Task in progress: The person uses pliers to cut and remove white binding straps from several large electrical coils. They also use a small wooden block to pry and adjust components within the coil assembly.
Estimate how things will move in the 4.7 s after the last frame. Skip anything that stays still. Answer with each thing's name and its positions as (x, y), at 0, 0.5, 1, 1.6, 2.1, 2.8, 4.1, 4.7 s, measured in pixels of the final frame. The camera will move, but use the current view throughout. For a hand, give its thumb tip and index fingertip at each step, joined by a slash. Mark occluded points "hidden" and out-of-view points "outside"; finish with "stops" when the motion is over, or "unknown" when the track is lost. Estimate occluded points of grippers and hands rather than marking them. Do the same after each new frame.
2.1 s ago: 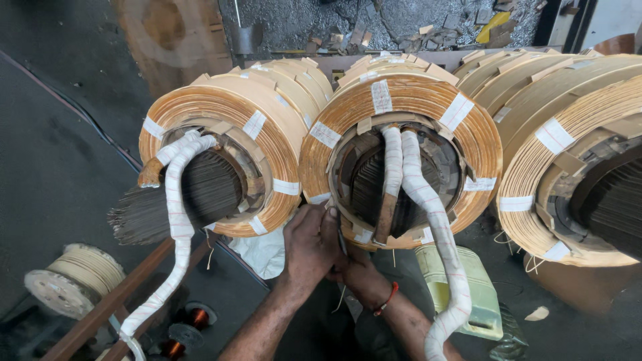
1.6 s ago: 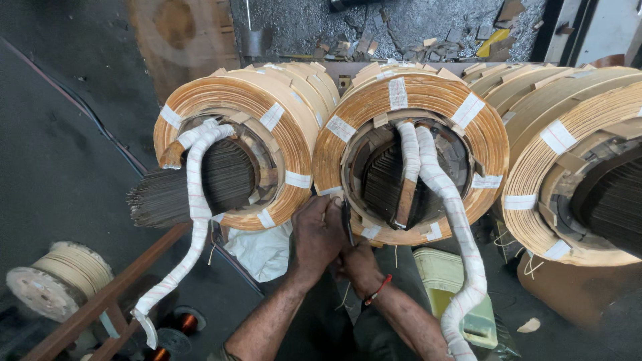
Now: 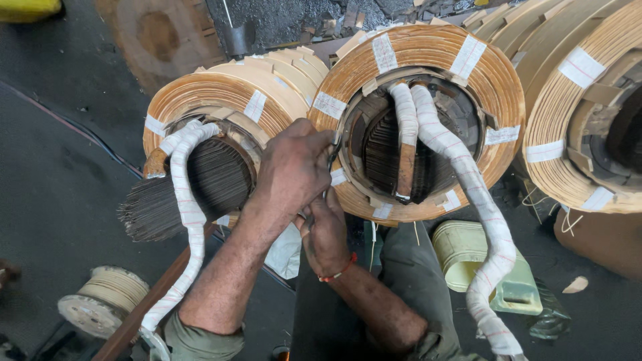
metal cutting pliers: (330, 165) (327, 179) (324, 162) (422, 265) (411, 223) (416, 223) (397, 241) (402, 228)
bunch of small tan spacer pieces: hidden hidden hidden (302, 225) (353, 224) (358, 229) hidden hidden
left hand: (328, 152)/(330, 142) (331, 146)/(328, 140) (322, 135)/(320, 137) (307, 238)/(306, 228) (391, 220)/(371, 208) (388, 217)/(373, 214) (347, 222)/(356, 221) (377, 222)/(388, 218)
right hand: (315, 185)/(307, 168) (313, 181)/(304, 169) (293, 169)/(290, 185) (418, 276)/(430, 261) (424, 246)/(420, 252) (418, 235)/(419, 251) (399, 255)/(407, 259) (391, 252)/(383, 218)

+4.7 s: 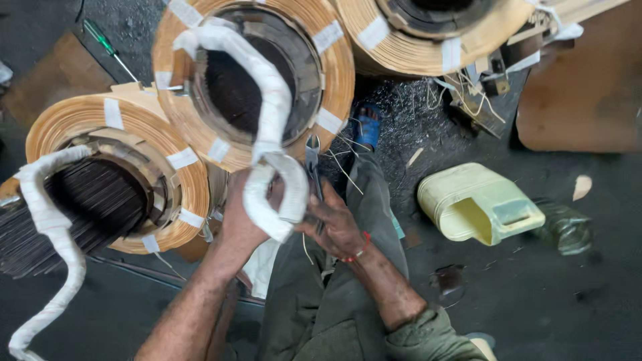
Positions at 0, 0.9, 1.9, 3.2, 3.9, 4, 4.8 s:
metal cutting pliers: (314, 168) (299, 168) (286, 180) (360, 197) (314, 152) (313, 145) (305, 145)
left hand: (275, 167)/(289, 161) (301, 136)/(301, 127) (299, 137)/(295, 131) (337, 170)/(339, 147) (317, 151)/(317, 143) (303, 124)/(299, 109) (295, 116)/(285, 119)
right hand: (310, 194)/(297, 170) (314, 167)/(277, 151) (305, 161)/(257, 175) (347, 217)/(340, 220) (325, 172)/(313, 172) (332, 168)/(306, 163) (331, 154)/(298, 155)

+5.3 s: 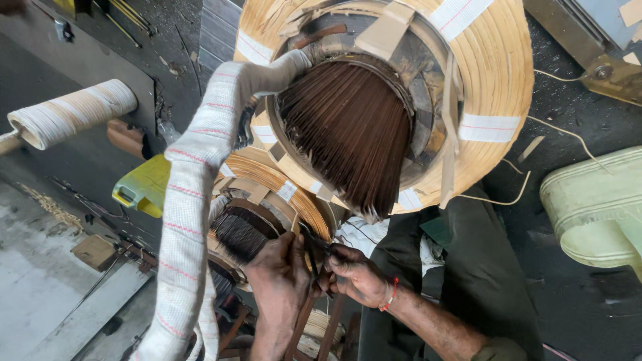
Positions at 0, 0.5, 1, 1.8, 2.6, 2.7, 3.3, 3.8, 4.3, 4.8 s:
metal cutting pliers: (311, 246) (317, 249) (316, 254) (408, 237) (392, 207) (388, 210) (384, 205) (438, 209) (507, 215) (511, 212)
bunch of small tan spacer pieces: hidden hidden hidden (344, 280) hidden hidden hidden (342, 267) (404, 261) (409, 233)
left hand: (298, 239)/(295, 234) (298, 236)/(296, 235) (290, 223)/(289, 219) (326, 305)/(332, 290) (349, 198)/(348, 188) (346, 195)/(350, 198) (344, 193)/(353, 216) (309, 256)/(324, 273) (390, 245)/(397, 238) (412, 205)/(417, 200)
right hand: (328, 254)/(311, 254) (318, 284)/(317, 287) (295, 290)/(307, 289) (413, 264)/(418, 260) (405, 236)/(407, 241) (396, 233)/(403, 232) (380, 225)/(401, 243) (451, 274)/(446, 242) (507, 234)/(492, 234) (483, 220)/(480, 207)

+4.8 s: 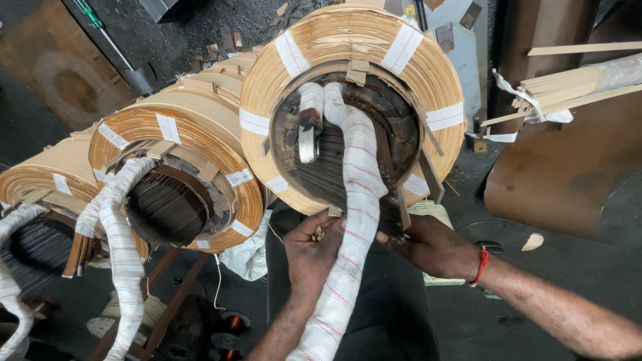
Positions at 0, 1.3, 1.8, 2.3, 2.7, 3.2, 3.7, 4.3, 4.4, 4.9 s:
metal cutting pliers: (396, 237) (361, 265) (358, 228) (357, 237) (356, 245) (355, 254) (338, 205) (351, 200) (350, 196) (346, 197)
bunch of small tan spacer pieces: (317, 235) hidden (270, 218) (406, 177) (351, 205) (417, 204) stops
tan pressboard spacer strip: (431, 178) (431, 178) (431, 178) (431, 178) (431, 178) (390, 174) (357, 171) (352, 171) (345, 164) (314, 141)
left hand: (343, 219)/(342, 214) (301, 250)/(312, 250) (301, 308)/(303, 298) (502, 339)/(509, 347) (445, 292)/(443, 281) (442, 229)/(442, 217) (368, 178)/(372, 168) (345, 192)/(349, 177) (341, 183)/(345, 168) (330, 140)/(336, 124)
right hand: (381, 239)/(376, 228) (356, 273)/(361, 257) (346, 252)/(351, 249) (351, 259)/(342, 239) (347, 279)/(344, 253) (340, 273)/(331, 262) (338, 236)/(324, 213) (357, 226)/(332, 221) (356, 224)/(329, 215) (351, 220)/(332, 226)

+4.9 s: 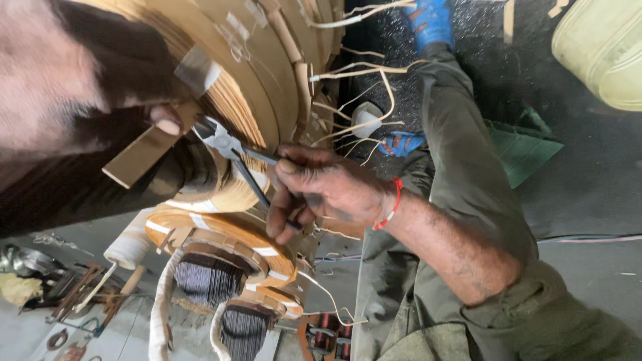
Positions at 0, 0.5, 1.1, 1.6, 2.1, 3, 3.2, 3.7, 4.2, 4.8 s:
metal cutting pliers: (236, 152) (239, 154) (239, 168) (275, 204) (232, 170) (222, 175) (229, 188) (400, 168) (317, 129) (223, 89)
tan pressboard spacer strip: (148, 148) (161, 154) (169, 177) (172, 138) (178, 147) hidden hidden hidden (504, 18) (504, 18)
tan pressboard spacer strip: (52, 84) (52, 84) (52, 84) (52, 84) (52, 84) (52, 84) (52, 84) (56, 90) (60, 96) (100, 109)
left hand: (166, 127)/(181, 103) (180, 158)/(205, 70) (144, 112)/(122, 114) (50, 31)/(39, 11) (162, 161)/(161, 94) (169, 169)/(194, 133) (171, 120)/(199, 44) unknown
right hand: (286, 163)/(285, 187) (271, 164)/(277, 195) (225, 247)/(258, 243) (286, 232)/(301, 201) (266, 184)/(253, 206) (194, 218)/(228, 237) (218, 245)/(241, 257) (376, 228)/(385, 180) (331, 168)/(329, 110) (279, 132)/(254, 109)

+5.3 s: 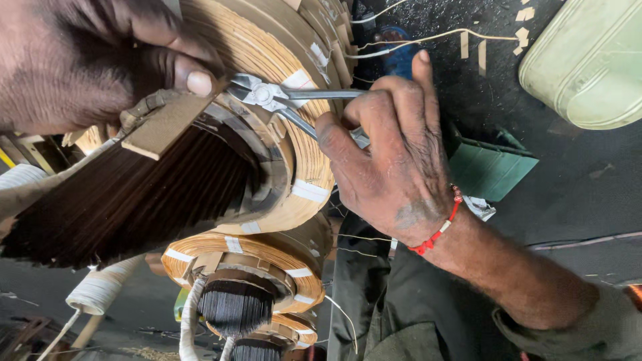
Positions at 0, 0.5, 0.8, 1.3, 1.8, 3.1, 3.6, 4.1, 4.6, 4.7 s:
metal cutting pliers: (281, 98) (276, 89) (279, 78) (290, 47) (372, 84) (280, 75) (306, 49) (350, 49) (399, 13) (389, 10)
tan pressboard spacer strip: (171, 122) (178, 100) (184, 86) (173, 103) (209, 99) hidden (125, 80) outside (141, 39) (143, 35)
left hand: (198, 106)/(209, 92) (198, 95)/(200, 82) (218, 55)/(225, 35) (249, 63)/(264, 36) (192, 32)/(198, 40) (214, 74)/(228, 52) (213, 18)/(225, 35) outside outside/(128, 37) outside/(150, 34)
right hand: (335, 139)/(321, 118) (328, 126)/(322, 113) (337, 88)/(332, 69) (361, 50)/(350, 14) (387, 119)/(393, 79) (304, 131)/(326, 111) (363, 86)/(364, 47) (363, 96)/(381, 89) (413, 65)/outside (402, 59)/outside

